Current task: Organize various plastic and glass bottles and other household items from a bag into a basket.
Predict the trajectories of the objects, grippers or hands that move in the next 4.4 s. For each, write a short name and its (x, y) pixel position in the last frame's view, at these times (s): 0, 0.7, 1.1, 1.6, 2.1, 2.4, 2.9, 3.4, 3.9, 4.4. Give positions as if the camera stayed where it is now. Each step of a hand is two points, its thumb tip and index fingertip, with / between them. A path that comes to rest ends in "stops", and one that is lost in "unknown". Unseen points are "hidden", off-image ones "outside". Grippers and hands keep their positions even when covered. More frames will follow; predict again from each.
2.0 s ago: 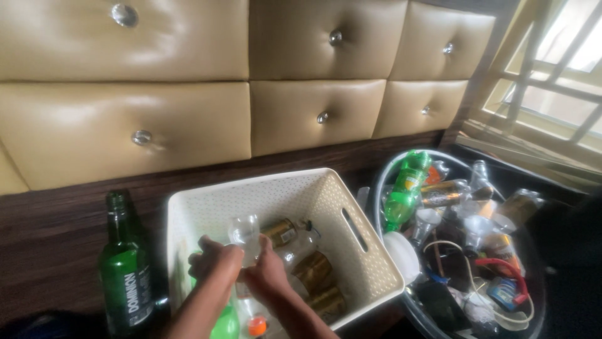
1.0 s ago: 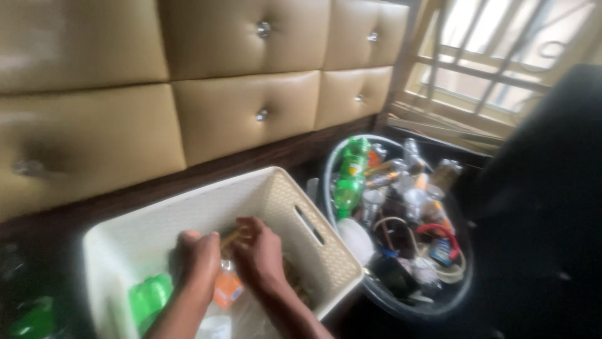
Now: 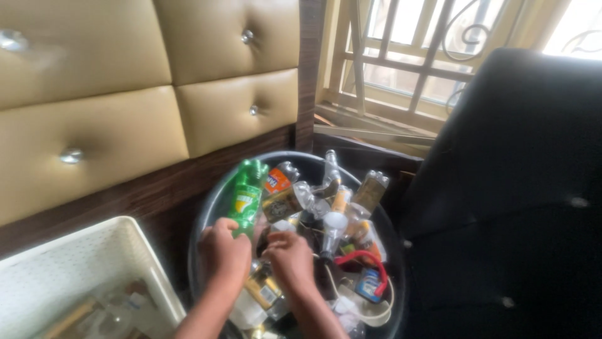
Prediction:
green plastic soda bottle with yellow logo: (245, 200) (244, 197) (241, 201) (246, 208) (250, 191) (246, 185) (181, 161) outside outside outside
clear plastic bottle with gold label: hidden (288, 223) (289, 213) (285, 208) (289, 208) (297, 201) (229, 153) (71, 211) (46, 299) (60, 313)
left hand: (238, 235)/(234, 226) (244, 230)/(227, 219) (256, 238)/(216, 217) (263, 233)/(241, 230) (260, 214)/(238, 210) (255, 212)/(232, 205) (204, 202)/(182, 193) (8, 246)/(7, 224) outside (21, 333)/outside
right hand: (266, 253)/(272, 238) (268, 249)/(297, 223) (259, 239)/(292, 220) (264, 227)/(279, 230) (262, 225)/(268, 224) (266, 232)/(286, 222) (223, 224)/(252, 176) (63, 274)/(124, 209) outside/(89, 288) outside/(77, 299)

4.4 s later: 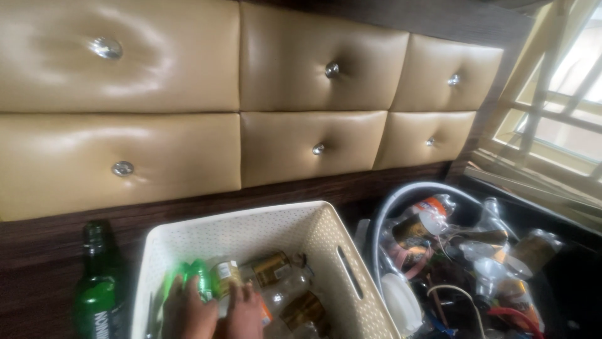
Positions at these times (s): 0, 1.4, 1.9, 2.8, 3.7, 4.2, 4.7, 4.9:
clear plastic bottle with gold label: (227, 287) (245, 310) stops
clear plastic bottle with gold lion label: (414, 229) (414, 229) (414, 229) (435, 229) (392, 221) (399, 224) (436, 222) (446, 219)
clear plastic bottle with gold lion label: (490, 268) (490, 268) (490, 268) (490, 268) (490, 268) (489, 248) (495, 247) (505, 241)
left hand: (211, 297)/(186, 270) (282, 237)/(261, 213) (416, 248)/(401, 223) (413, 241)/(394, 221) (407, 248)/(375, 225) (408, 258)/(387, 228) (450, 260)/(423, 230) (464, 256)/(436, 229)
right hand: (226, 315)/(236, 279) (314, 257)/(322, 227) (455, 264)/(462, 244) (434, 244)/(439, 209) (498, 202)/(500, 194) (472, 261)/(498, 247) (486, 257)/(512, 250) (495, 250)/(518, 250)

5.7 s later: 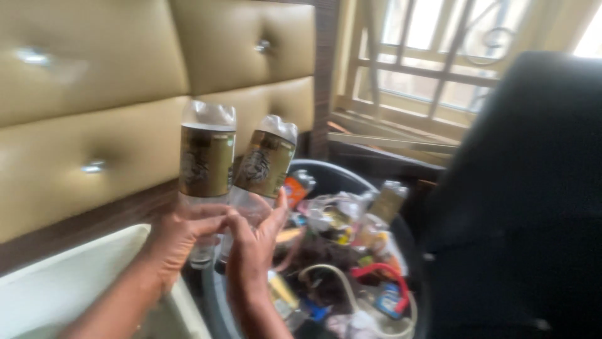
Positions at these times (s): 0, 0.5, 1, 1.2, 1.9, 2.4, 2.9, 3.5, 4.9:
clear plastic bottle with gold lion label: (205, 179) (91, 251) (83, 286) (69, 289) (55, 310) (31, 324) stops
clear plastic bottle with gold lion label: (259, 179) (136, 259) (147, 286) (121, 299) (119, 312) hidden hidden hidden hidden
clear plastic bottle with dull gold label: (386, 206) (386, 206) (386, 206) (386, 206) (386, 206) (386, 206) (386, 206) (397, 195) (371, 184)
clear long-necked glass bottle: (346, 209) (346, 209) (346, 209) (346, 209) (346, 209) (346, 209) (346, 209) (365, 201) (343, 182)
left hand: (222, 219)/(227, 213) (63, 305)/(76, 266) (31, 320)/(43, 282) (14, 301)/(29, 271) (26, 327)/(52, 301) (146, 245)/(149, 235) (301, 234)/(296, 227) (345, 218)/(336, 212) (343, 194)/(330, 175)
right hand: (234, 217)/(280, 188) (85, 300)/(154, 260) (103, 320)/(137, 306) (80, 334)/(138, 308) outside/(87, 304) (163, 273)/(178, 233) (329, 234)/(335, 208) (381, 215)/(392, 208) (352, 192)/(360, 188)

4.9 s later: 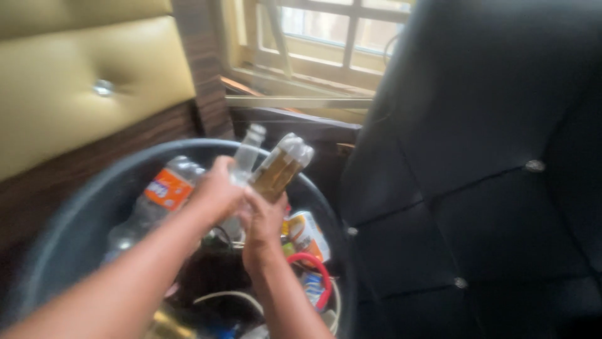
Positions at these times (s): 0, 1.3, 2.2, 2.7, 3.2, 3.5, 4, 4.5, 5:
clear plastic bottle with dull gold label: (275, 176) outside outside hidden hidden hidden hidden hidden hidden
clear long-necked glass bottle: (237, 174) outside outside outside hidden hidden hidden hidden hidden
clear Fanta bottle with orange label: (164, 194) (164, 194) (164, 194) (164, 194) (164, 194) (164, 194) (164, 194) (164, 194) (181, 173)
large glass bottle with gold label: (169, 325) (169, 325) (169, 325) (169, 325) (169, 325) (169, 325) (141, 304) (153, 284) (144, 249)
left hand: (245, 190)/(228, 162) outside outside outside (108, 245)/(118, 219) (155, 256)/(161, 255) (132, 252)/(105, 253) (134, 238)/(129, 241) (139, 182)/(115, 167)
right hand: (246, 191)/(267, 180) outside outside outside (120, 242)/(127, 240) (172, 243)/(171, 237) (183, 228)/(179, 227) (166, 205)/(183, 190) (169, 182)/(211, 177)

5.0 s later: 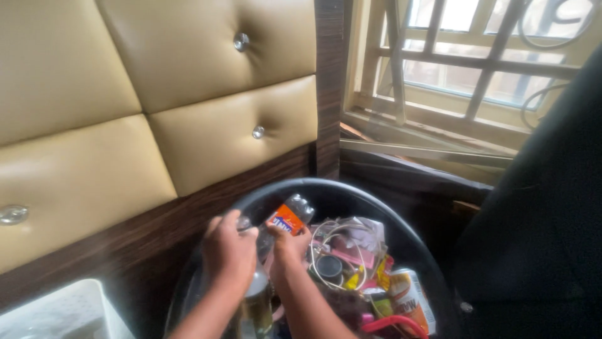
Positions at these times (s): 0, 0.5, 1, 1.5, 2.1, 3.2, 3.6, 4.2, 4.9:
clear Fanta bottle with orange label: (283, 224) (269, 236) hidden outside outside outside outside outside hidden
large glass bottle with gold label: (254, 292) (204, 330) hidden outside outside outside outside hidden hidden
left hand: (252, 229)/(237, 213) (266, 202)/(248, 170) (23, 179)/(69, 142) outside/(1, 286) outside/(31, 315) outside/(52, 312) outside/(129, 304) (303, 315)/(294, 296) (328, 262)/(319, 257)
right hand: (267, 225)/(299, 224) (273, 222)/(321, 201) outside/(120, 189) outside/(133, 338) outside outside outside/(186, 305) (378, 320)/(377, 292) (357, 256)/(358, 238)

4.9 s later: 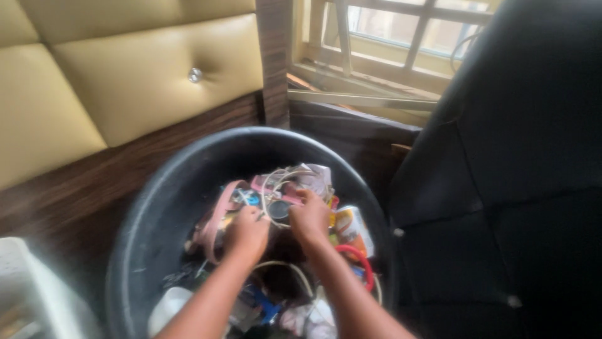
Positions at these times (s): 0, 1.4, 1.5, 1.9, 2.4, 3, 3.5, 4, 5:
orange and white drink can: (352, 231) (340, 209) (342, 211) (344, 175) (304, 170) (300, 172) (319, 312) hidden hidden
small round black jar: (277, 209) (270, 178) (276, 168) (288, 165) (264, 174) (250, 175) (224, 310) outside hidden
left hand: (265, 218)/(258, 213) (275, 173)/(242, 170) (287, 171)/(250, 155) (287, 159)/(256, 151) (261, 163)/(255, 175) (274, 168)/(215, 165) (274, 247)/(235, 222) outside unknown
right hand: (296, 210)/(298, 192) (332, 213)/(348, 191) (333, 223)/(352, 195) (334, 183)/(366, 156) (325, 168)/(299, 158) (326, 172)/(298, 162) (365, 312)/(321, 239) unknown

